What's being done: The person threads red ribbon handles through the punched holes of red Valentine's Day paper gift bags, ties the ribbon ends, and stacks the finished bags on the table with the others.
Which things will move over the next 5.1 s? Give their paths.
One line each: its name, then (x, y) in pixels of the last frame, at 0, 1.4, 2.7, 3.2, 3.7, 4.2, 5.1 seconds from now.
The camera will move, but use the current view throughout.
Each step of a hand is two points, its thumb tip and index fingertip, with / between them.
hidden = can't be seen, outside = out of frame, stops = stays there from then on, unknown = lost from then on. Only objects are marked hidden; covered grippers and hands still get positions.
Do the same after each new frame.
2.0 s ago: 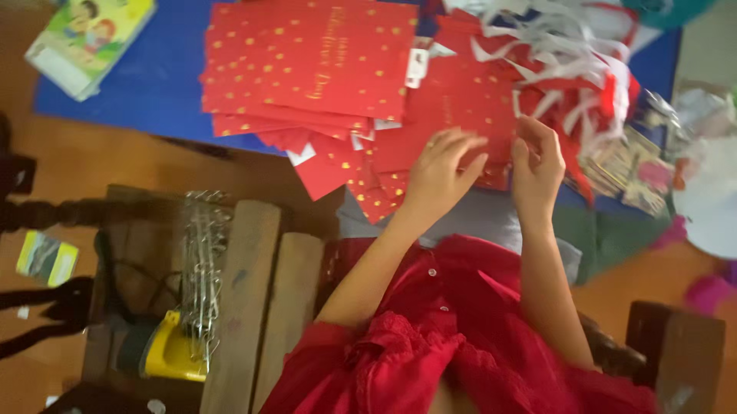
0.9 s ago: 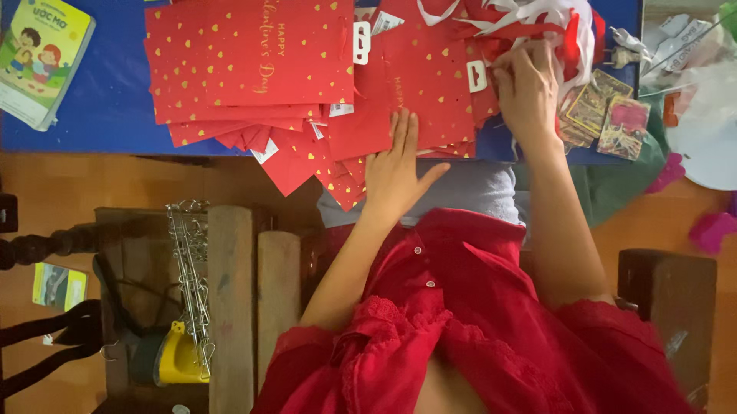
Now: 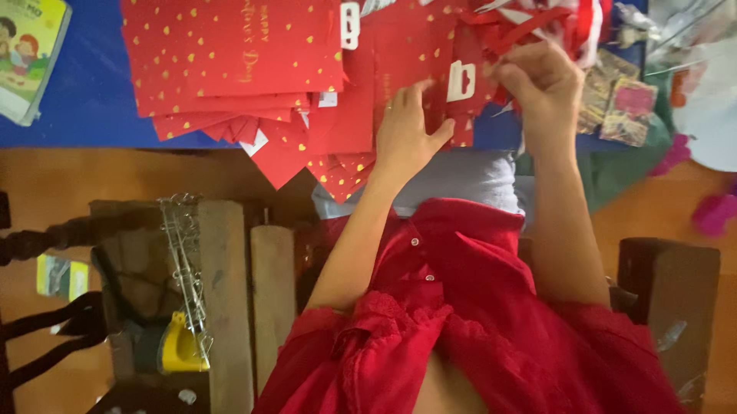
red ribbon handle: (493, 60) (430, 124) (390, 108) (385, 104) (379, 95) (366, 90) (339, 138)
left hand: (452, 123)/(428, 80) (418, 115)/(416, 115) (397, 112)/(397, 111) (390, 107)/(395, 108) (397, 113)/(398, 108) (366, 101)/(371, 105) (257, 102)/(276, 94)
right hand: (504, 64)/(504, 58) (440, 128)/(443, 120) (432, 138)/(443, 133) (430, 139)/(434, 131) (429, 137)/(435, 130) (432, 132)/(440, 127) (441, 127)/(449, 115)

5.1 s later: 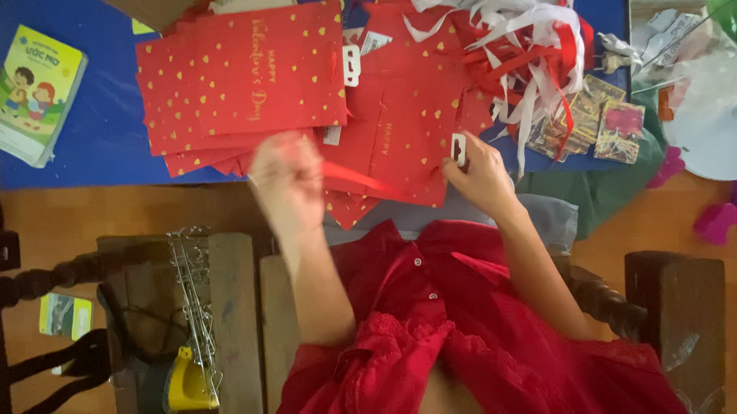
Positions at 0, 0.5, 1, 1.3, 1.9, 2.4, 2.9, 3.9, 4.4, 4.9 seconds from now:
red ribbon handle: (355, 178) (413, 215) (403, 210) (406, 191) (414, 189) (417, 187) (418, 194) (424, 185) (479, 132) (441, 124)
left hand: (278, 149)/(295, 140) (428, 136)/(427, 130) (427, 131)/(418, 131) (429, 134)/(423, 138) (427, 134)/(423, 137) (443, 143)/(418, 148) (433, 137)/(423, 140) (433, 138)/(424, 144) (433, 139)/(426, 146) (420, 145)/(412, 154)
right hand: (448, 161)/(454, 150) (449, 167)/(451, 126) (443, 172)/(440, 131) (452, 145)/(446, 140) (463, 127)/(460, 122) (443, 145)/(443, 140) (442, 144)/(440, 130) (440, 145)/(440, 136) (519, 127)/(514, 129) (454, 149)/(449, 142)

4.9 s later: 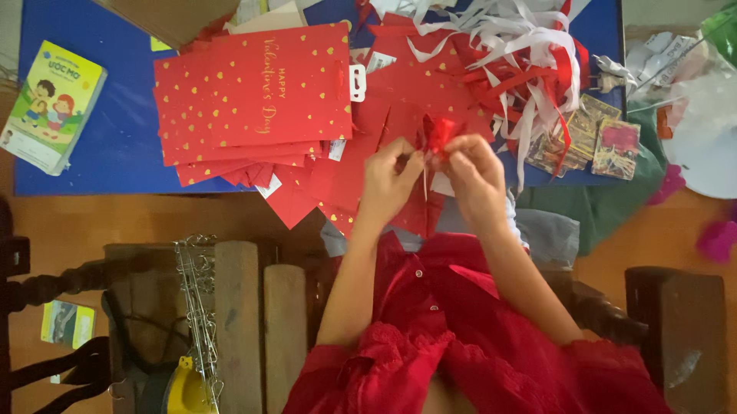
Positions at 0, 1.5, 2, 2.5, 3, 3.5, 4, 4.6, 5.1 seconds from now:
red Valentine's paper gift bag: (385, 159) (424, 191) (423, 135) (406, 138) (406, 137) stops
red ribbon handle: (441, 133) (473, 188) hidden hidden hidden hidden hidden hidden hidden
red ribbon handle: hidden hidden hidden (563, 140) (560, 128) (528, 127) (505, 119) (508, 120) (511, 118)
left hand: (421, 153)/(413, 162) (365, 184)/(369, 173) (462, 173)/(453, 150) (450, 162)/(437, 142) (447, 160)/(436, 170) (447, 162)/(434, 173) (448, 165)/(435, 173) (449, 169)/(434, 172) (445, 173)/(435, 173)
right hand: (454, 157)/(449, 150) (483, 191)/(501, 196) (489, 160)/(489, 151) (504, 151)/(493, 140) (553, 154)/(574, 135) (530, 161)/(527, 153) (488, 188)/(475, 166) (454, 184)/(453, 172) (458, 176)/(460, 168)

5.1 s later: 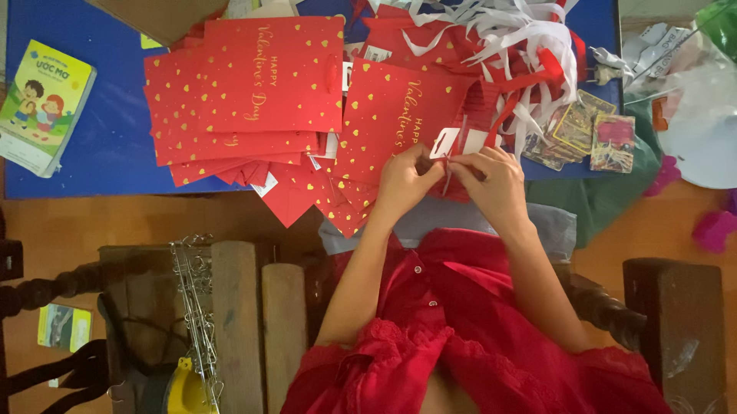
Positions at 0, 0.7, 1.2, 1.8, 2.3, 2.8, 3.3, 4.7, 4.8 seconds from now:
red ribbon handle: (507, 108) (507, 109) (508, 109) (507, 107) (503, 109) (450, 157) (429, 147) (422, 147) (409, 141)
left hand: (441, 165)/(430, 166) (447, 167)/(441, 163) (448, 169)/(446, 164) (452, 164)/(449, 159) (448, 160)/(446, 156) (439, 148)/(440, 145) (412, 137)/(416, 136) (420, 150)/(424, 141) (412, 141)/(416, 134)

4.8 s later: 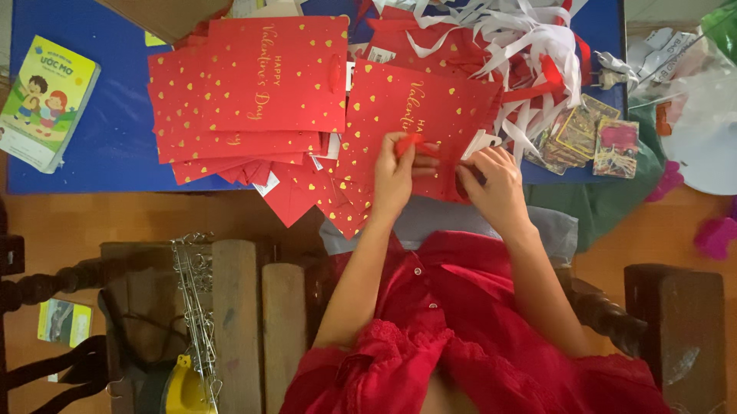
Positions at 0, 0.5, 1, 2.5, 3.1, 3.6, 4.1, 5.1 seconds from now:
red Valentine's paper gift bag: (417, 131) (416, 131) (417, 133) (409, 156) (406, 158) (402, 161) (408, 159) (398, 160)
red ribbon handle: (412, 144) (429, 151) (404, 141) (432, 222) (433, 223) (426, 224) (424, 230) (463, 163)
left hand: (414, 144)/(419, 137) (441, 153)/(440, 146) (411, 139)/(414, 137) (429, 151)/(429, 122) (458, 151)/(456, 145) (455, 160)/(448, 159) (457, 167)/(452, 167) (456, 158)/(449, 163)
right hand: (461, 169)/(465, 165) (461, 169)/(465, 162) (467, 162)/(474, 168) (478, 182)/(470, 166) (470, 175)/(477, 132) (496, 160)/(472, 156) (481, 165)/(473, 163) (482, 163)/(477, 160)

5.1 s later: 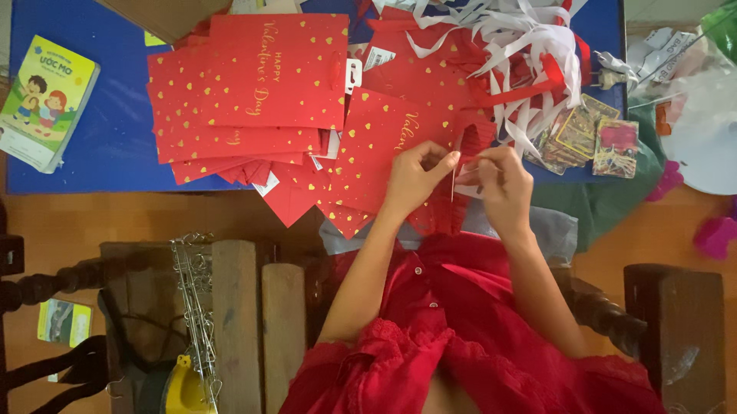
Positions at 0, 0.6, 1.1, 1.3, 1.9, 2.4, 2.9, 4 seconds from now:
red ribbon handle: (463, 161) (461, 159) (471, 160) (465, 145) (484, 149) (482, 161) (485, 168) (519, 159)
right hand: (482, 161)/(477, 158) (462, 165)/(464, 156) (485, 166)/(483, 163) (463, 168)/(470, 147) (477, 159)/(478, 156) (462, 163)/(463, 159) (459, 161)/(463, 155) (514, 151)/(518, 143)

